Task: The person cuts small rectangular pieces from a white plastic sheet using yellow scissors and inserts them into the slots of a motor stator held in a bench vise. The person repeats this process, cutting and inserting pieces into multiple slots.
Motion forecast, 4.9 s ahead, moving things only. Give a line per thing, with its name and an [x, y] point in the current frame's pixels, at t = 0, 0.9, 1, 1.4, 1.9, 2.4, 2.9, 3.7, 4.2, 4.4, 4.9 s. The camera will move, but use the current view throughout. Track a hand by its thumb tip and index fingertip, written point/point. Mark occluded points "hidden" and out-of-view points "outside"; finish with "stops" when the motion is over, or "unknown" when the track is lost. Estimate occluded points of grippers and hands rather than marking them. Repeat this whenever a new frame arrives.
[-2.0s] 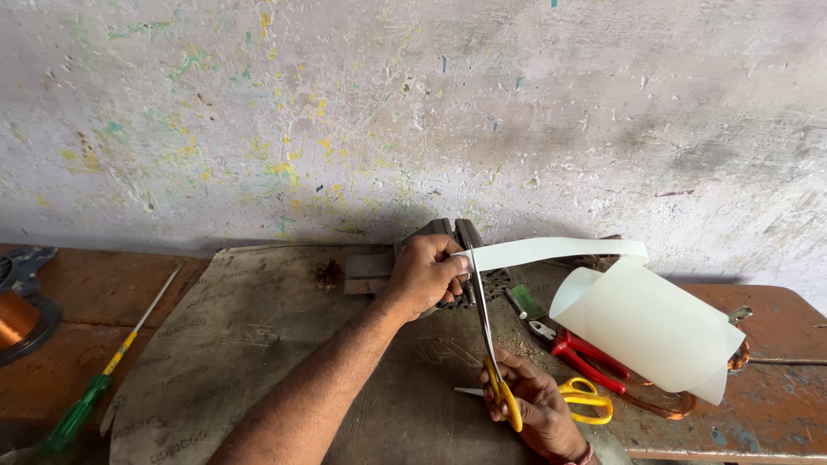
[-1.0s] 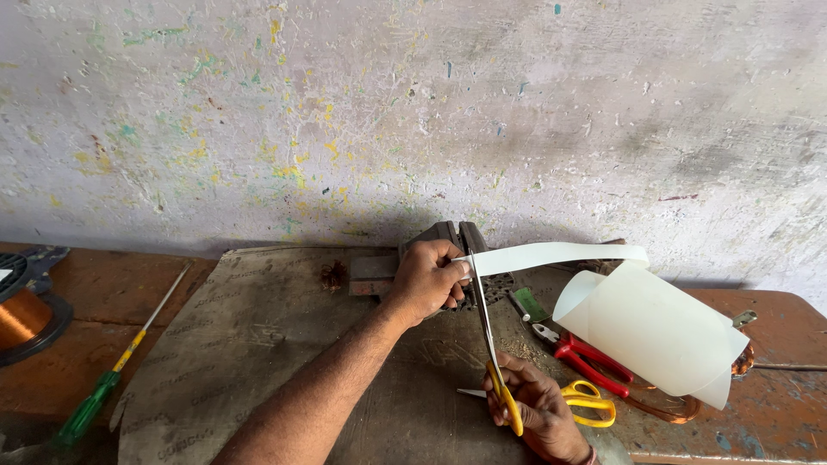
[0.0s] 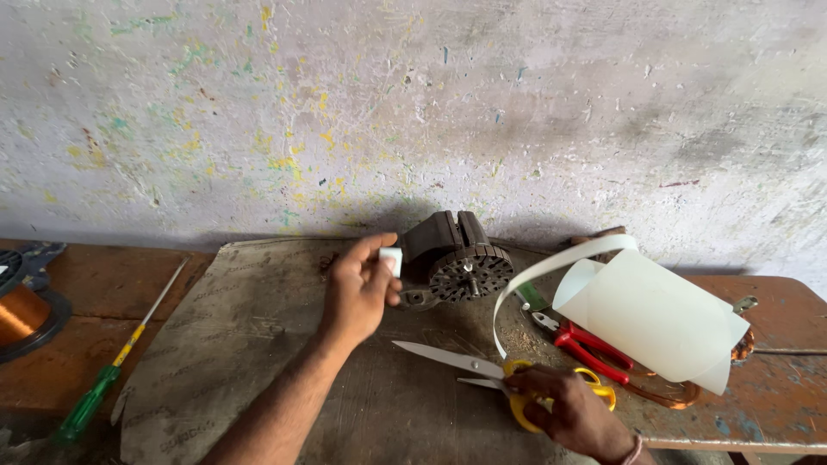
yellow-handled scissors: [490, 369] [490, 326] stops
yellow-handled scissors: [558, 389] [558, 389] [558, 389] [558, 389] [558, 389] [558, 389] [558, 389] [558, 389] [548, 378] [534, 384] [529, 379]
small white plastic piece: [390, 261] [434, 365] [434, 365] [432, 362] [436, 364] [436, 363] [439, 364] [437, 363] [447, 358] stops
left hand: [390, 264]/[395, 241] [430, 362]/[430, 338] [431, 362]/[431, 334] [430, 359]/[430, 336] [425, 358]/[434, 341] [429, 360]/[435, 339] [431, 360]/[434, 345] [432, 367]/[429, 351] [439, 349]/[433, 332] [434, 349]/[432, 323] [437, 374]/[434, 324]
right hand: [526, 410]/[509, 390] [443, 364]/[434, 342] [441, 364]/[434, 346] [442, 361]/[434, 343] [448, 363]/[441, 355] [450, 364]/[438, 360] [454, 368]/[440, 358] [485, 375]/[468, 361] [474, 352]/[479, 347] [464, 352]/[467, 353] [452, 349]/[456, 337]

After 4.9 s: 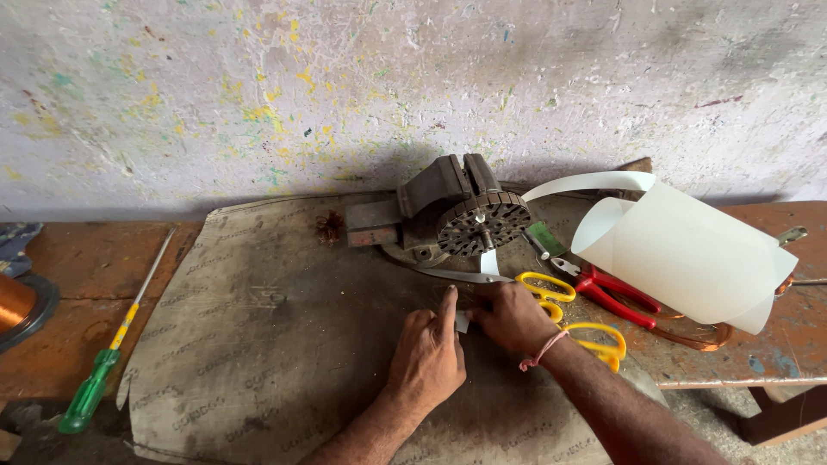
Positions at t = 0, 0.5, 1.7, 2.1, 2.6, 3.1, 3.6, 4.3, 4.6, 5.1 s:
yellow-handled scissors: [549, 335] [548, 328] [539, 332] [543, 331] [546, 334] [558, 333] [567, 335] stops
left hand: [453, 340]/[447, 289] [451, 344]/[445, 293] [431, 328]/[460, 276] [434, 328]/[450, 280] [436, 326]/[448, 281] [455, 319]/[458, 285] [462, 316]/[457, 312] [456, 314]/[449, 307] stops
right hand: [467, 313]/[471, 299] [466, 319]/[464, 305] [480, 335]/[456, 306] [480, 334]/[458, 315] [487, 343]/[469, 330] [494, 346]/[479, 330] [498, 319]/[497, 308] [469, 315]/[459, 302] [468, 315]/[465, 306] [470, 316]/[467, 309]

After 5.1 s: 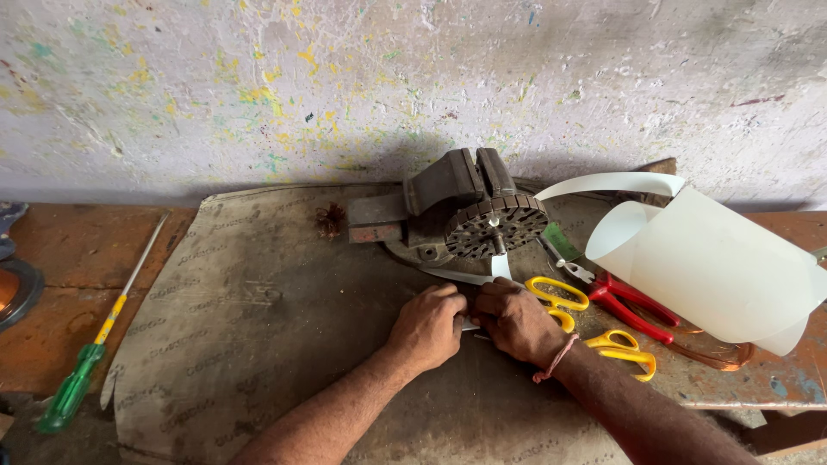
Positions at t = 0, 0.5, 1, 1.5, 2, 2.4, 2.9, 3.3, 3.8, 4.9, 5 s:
yellow-handled scissors: [579, 345] [579, 345] [579, 345] [579, 345] [598, 331] [559, 331] [564, 336] [564, 337] [555, 340] [561, 356] [562, 352]
left hand: [459, 319]/[460, 315] [459, 322]/[458, 318] [450, 324]/[455, 324] [458, 336]/[458, 322] [481, 328]/[462, 319] [475, 345]/[461, 336] [478, 347]/[462, 340] [478, 351]/[460, 342] [465, 350]/[456, 326] [451, 324]/[469, 297] [456, 319]/[464, 298]
right hand: [479, 322]/[475, 314] [480, 324]/[476, 317] [501, 336]/[474, 322] [522, 351]/[507, 315] [532, 306]/[523, 298] [489, 316]/[496, 307] [487, 316]/[479, 298] [490, 312]/[492, 301] [493, 338]/[478, 308] [502, 357]/[479, 326] [504, 354]/[481, 327]

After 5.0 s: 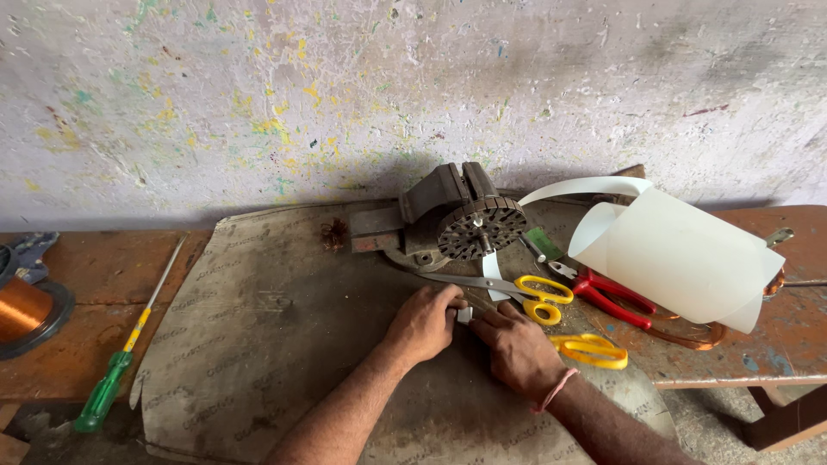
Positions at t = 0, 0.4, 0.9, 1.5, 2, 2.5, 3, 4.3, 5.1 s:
small white plastic piece: [464, 314] [465, 313] [488, 320] [479, 320] [475, 317] [471, 300] [458, 284] [466, 231] [466, 232]
left hand: [450, 317]/[457, 298] [464, 316]/[458, 301] [479, 329]/[479, 332] [473, 325]/[472, 324] [470, 321]/[467, 321] [462, 300]/[458, 305] [457, 290]/[453, 293] [419, 246]/[419, 246] [420, 246]/[418, 247]
right hand: [495, 346]/[473, 323] [495, 343]/[486, 334] [503, 314]/[496, 315] [486, 326]/[486, 319] [483, 323]/[488, 327] [480, 317]/[479, 299] [462, 306]/[462, 286] [465, 232]/[469, 232] [457, 236]/[464, 232]

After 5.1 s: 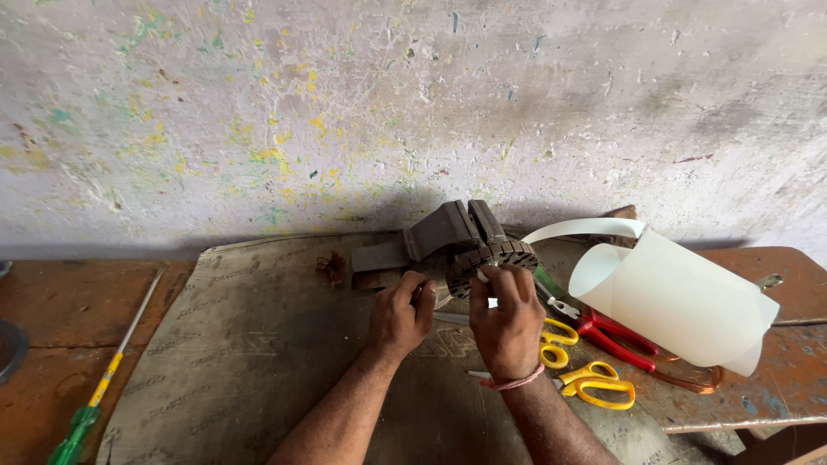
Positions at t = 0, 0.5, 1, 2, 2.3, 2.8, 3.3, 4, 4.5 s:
left hand: [430, 285]/[426, 285] [447, 291]/[424, 256] [495, 280]/[470, 226] [495, 276]/[486, 248] [495, 274]/[485, 249] [492, 281]/[480, 249] [487, 273]/[480, 260] [491, 280]/[481, 261] [476, 274]/[479, 266]
right hand: [477, 279]/[485, 275] [494, 322]/[508, 321] [486, 327]/[498, 329] stops

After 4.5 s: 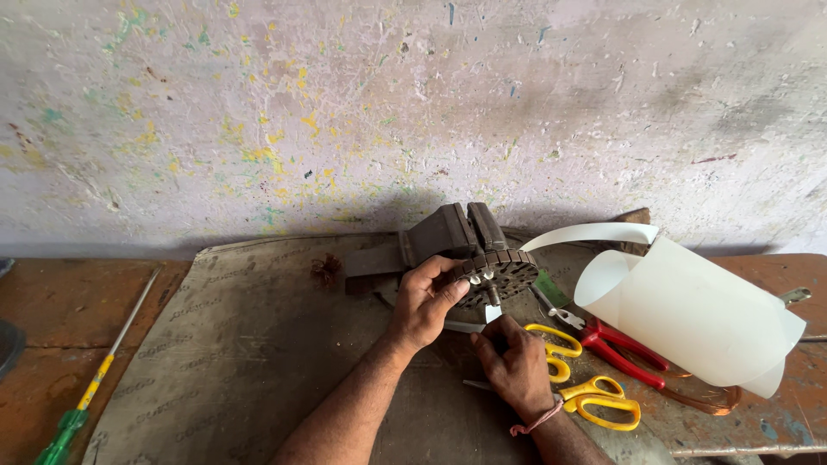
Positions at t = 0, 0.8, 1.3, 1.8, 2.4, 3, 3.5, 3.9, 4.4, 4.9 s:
left hand: [465, 282]/[469, 273] [461, 280]/[462, 265] [474, 283]/[468, 264] [481, 292]/[470, 267] [482, 284]/[477, 267] [483, 280]/[473, 266] [478, 288]/[472, 266] [477, 279]/[470, 267] stops

